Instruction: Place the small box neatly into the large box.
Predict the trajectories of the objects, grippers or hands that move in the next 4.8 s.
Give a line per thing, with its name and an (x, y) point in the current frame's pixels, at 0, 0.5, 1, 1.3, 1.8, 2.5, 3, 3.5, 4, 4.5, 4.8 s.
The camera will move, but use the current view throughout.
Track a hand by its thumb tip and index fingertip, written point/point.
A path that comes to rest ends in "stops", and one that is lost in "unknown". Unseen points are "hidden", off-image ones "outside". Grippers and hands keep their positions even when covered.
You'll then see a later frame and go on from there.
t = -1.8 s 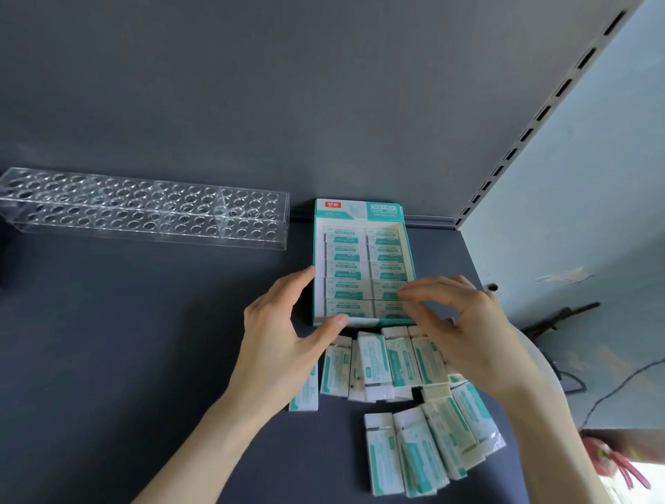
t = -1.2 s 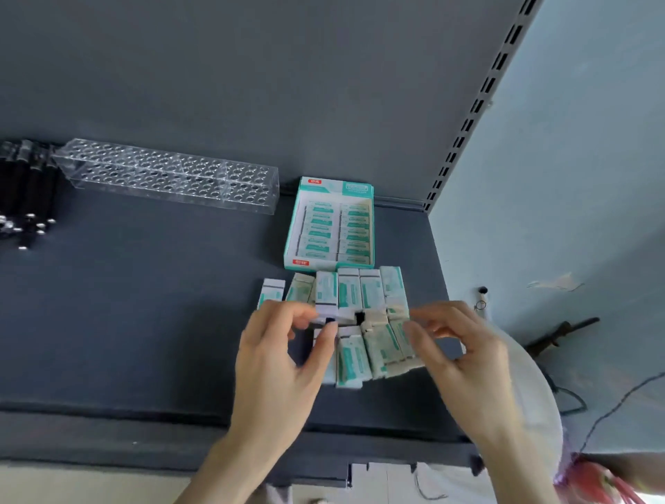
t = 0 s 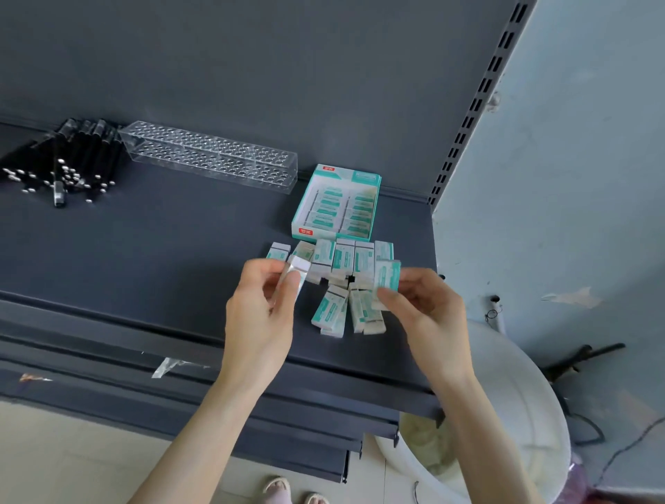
small white and teal box: (294, 274) (287, 209) (286, 183) (289, 189) (288, 192) (309, 184) (311, 188) (361, 195) stops
small white and teal box: (387, 281) (334, 205) (331, 179) (330, 185) stops
left hand: (293, 269)/(292, 269) (315, 208)/(314, 211) (301, 176)/(301, 186) (292, 183)/(297, 184) (289, 185)/(297, 184) (307, 191)/(309, 173) (305, 185)/(302, 179) (322, 211)/(310, 175) (321, 212)/(310, 181) (321, 215)/(309, 180) (322, 209)/(312, 179)
right hand: (379, 288)/(382, 279) (324, 204)/(343, 194) (336, 186)/(338, 172) (334, 188)/(339, 183) (340, 191)/(336, 187) (319, 182)/(320, 173) (314, 190)/(322, 179) (365, 201)/(361, 190) (376, 200)/(367, 193) (366, 194)/(358, 195) (361, 189)/(356, 189)

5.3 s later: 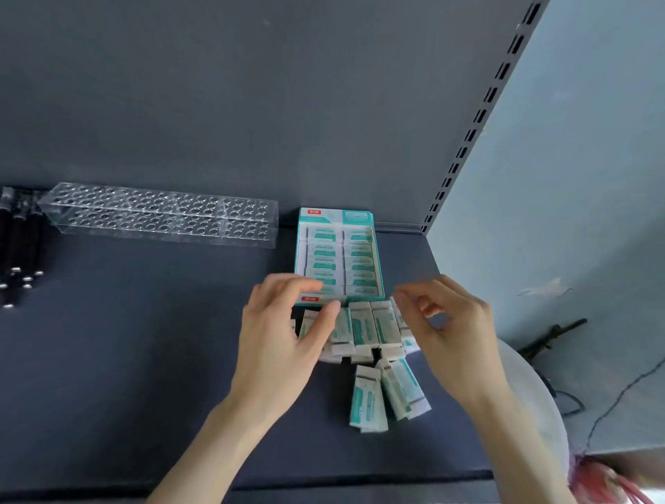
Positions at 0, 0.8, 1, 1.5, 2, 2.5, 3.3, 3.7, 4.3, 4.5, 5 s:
small white and teal box: (365, 396) (344, 385) (316, 368) (276, 264) (278, 248) (277, 256) (293, 249) (314, 255) (362, 254) stops
small white and teal box: (406, 386) (388, 384) (391, 355) (328, 273) (324, 246) stops
left hand: (333, 303)/(324, 288) (356, 397)/(349, 401) (327, 381)/(323, 380) (304, 263)/(303, 277) (297, 247)/(294, 252) (276, 246)/(285, 252) (291, 244)/(286, 227) (300, 251)/(293, 242) (326, 292)/(298, 232) (326, 292)/(299, 232) (325, 288)/(303, 231)
right hand: (400, 298)/(394, 300) (410, 394)/(407, 398) (419, 363)/(414, 376) (345, 266)/(333, 265) (333, 254)/(329, 239) (329, 251)/(324, 242) (307, 258)/(308, 244) (320, 268)/(321, 242) (366, 257)/(363, 241) (359, 253)/(351, 249) (356, 244)/(351, 241)

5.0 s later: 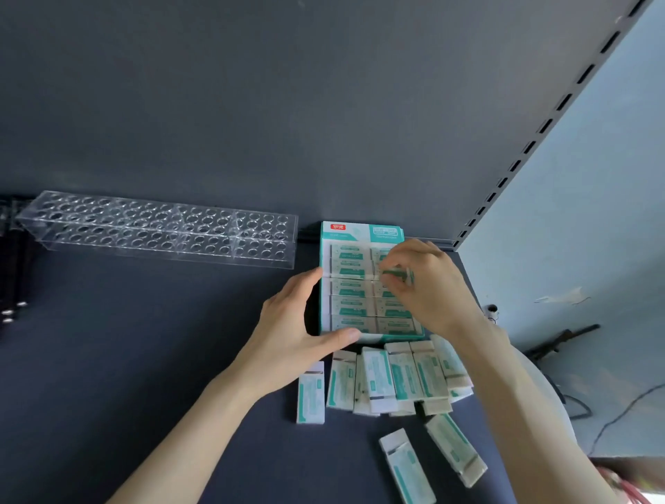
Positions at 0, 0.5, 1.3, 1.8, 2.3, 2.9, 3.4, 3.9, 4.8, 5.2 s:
small white and teal box: (406, 467) (406, 467) (382, 492) (349, 380) (305, 283) (294, 288) (311, 292) (349, 293) (394, 289) (394, 288)
small white and teal box: (455, 449) (455, 449) (468, 476) (409, 356) (358, 292) (347, 285) stops
left hand: (358, 327)/(330, 255) (379, 422)/(373, 411) outside/(411, 483) (385, 377)/(408, 399) (337, 284)/(346, 290) (300, 276)/(315, 279) (318, 280)/(327, 267) (339, 303)/(343, 269) (354, 333)/(329, 264) (354, 331)/(327, 264)
right hand: (388, 268)/(381, 264) (458, 405)/(455, 408) (476, 486)/(480, 476) (410, 382)/(403, 366) (358, 308)/(349, 281) (354, 289)/(353, 280) (352, 285)/(346, 270) (367, 305)/(365, 298) (394, 292)/(385, 289) (392, 287)/(382, 284)

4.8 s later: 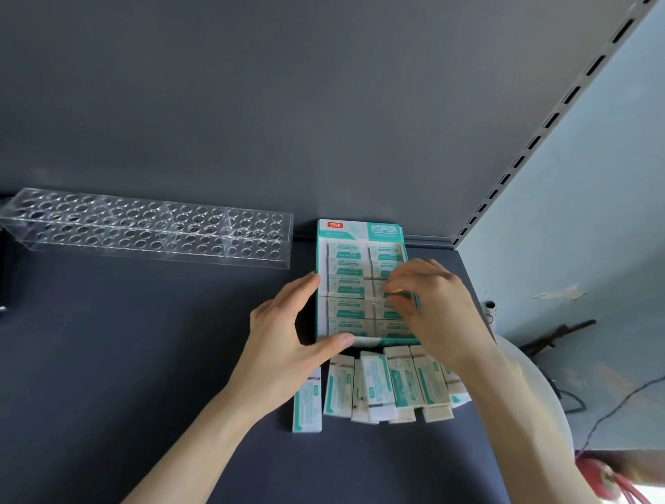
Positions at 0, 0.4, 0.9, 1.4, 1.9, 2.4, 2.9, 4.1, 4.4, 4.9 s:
small white and teal box: (377, 379) (377, 379) (377, 379) (377, 392) (354, 357) (298, 317) (284, 302) (345, 311) (340, 308) (393, 308)
small white and teal box: (453, 367) (453, 367) (453, 367) (453, 367) (457, 361) (364, 316) (345, 304) hidden hidden (346, 305)
left hand: (352, 336)/(325, 264) (352, 334)/(324, 264) (410, 407)/(383, 349) (400, 404)/(381, 374) (384, 348)/(381, 345) (350, 323)/(327, 307) (285, 281)/(300, 275) (359, 328)/(354, 287) (350, 328)/(336, 299) (354, 333)/(329, 274)
right hand: (393, 293)/(384, 290) (391, 287)/(381, 284) (422, 384)/(428, 344) (442, 378)/(447, 367) (454, 348)/(462, 323) (374, 319)/(380, 308) (354, 311)/(354, 299) (384, 302)/(371, 284) (367, 337)/(361, 300) (408, 318)/(400, 298)

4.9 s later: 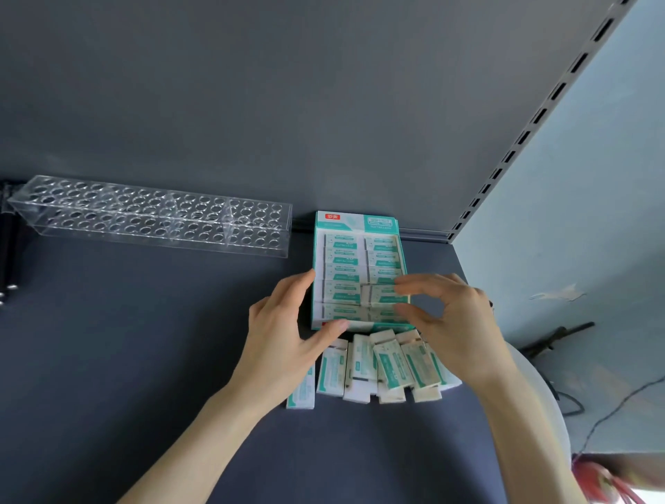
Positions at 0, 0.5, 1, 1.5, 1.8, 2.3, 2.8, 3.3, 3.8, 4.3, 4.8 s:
small white and teal box: (302, 389) (302, 389) (302, 389) (302, 392) (306, 407) (306, 335) (286, 298) (284, 294) (288, 295) (340, 297) (391, 307)
small white and teal box: (446, 372) (446, 372) (446, 372) (449, 367) (460, 374) (396, 327) (345, 297) (340, 295) (338, 308) (341, 309) (344, 309)
left hand: (348, 316)/(325, 261) (346, 315)/(320, 260) (343, 377)/(313, 327) (326, 387)/(303, 359) (335, 393)/(316, 365) (325, 294)/(328, 306) (331, 303)/(307, 286) (323, 291)/(301, 282) (298, 277)/(299, 266) (327, 294)/(319, 289) (339, 314)/(317, 264)
right hand: (401, 305)/(393, 285) (391, 294)/(384, 283) (436, 353)/(439, 326) (439, 353)/(440, 344) (451, 353)/(453, 347) (376, 320)/(377, 308) (365, 307)/(369, 292) (355, 310)/(351, 294) (355, 312)/(343, 309) (354, 307)/(353, 289) (401, 316)/(397, 304)

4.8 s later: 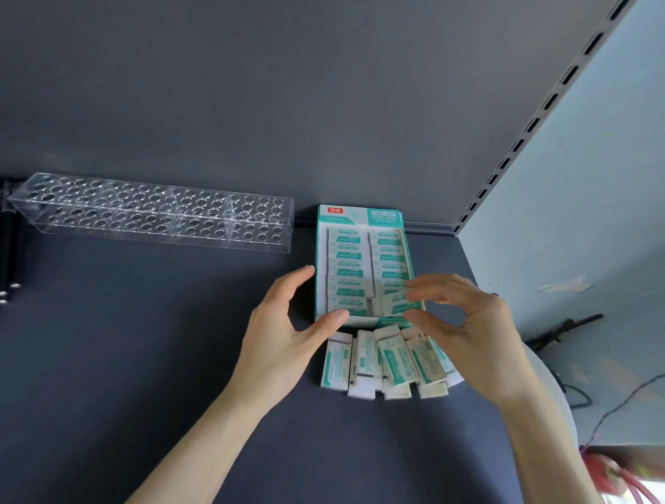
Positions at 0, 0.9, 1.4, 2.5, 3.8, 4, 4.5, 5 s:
small white and teal box: (396, 355) (396, 355) (386, 369) (319, 304) (320, 253) (332, 251) (384, 243) (387, 246)
small white and teal box: (425, 356) (425, 356) (415, 360) (373, 303) (342, 227) stops
left hand: (343, 310)/(320, 259) (415, 372)/(392, 328) (403, 385)/(387, 337) (362, 307)/(351, 290) (317, 247)/(314, 237) (326, 253)/(325, 237) (364, 296)/(338, 246) (367, 314)/(342, 247)
right hand: (406, 310)/(402, 299) (423, 356)/(426, 337) (415, 373)/(423, 364) (380, 320)/(389, 293) (344, 235)/(342, 236) (354, 255)/(347, 252) (397, 238)/(395, 233) (386, 257)/(383, 243)

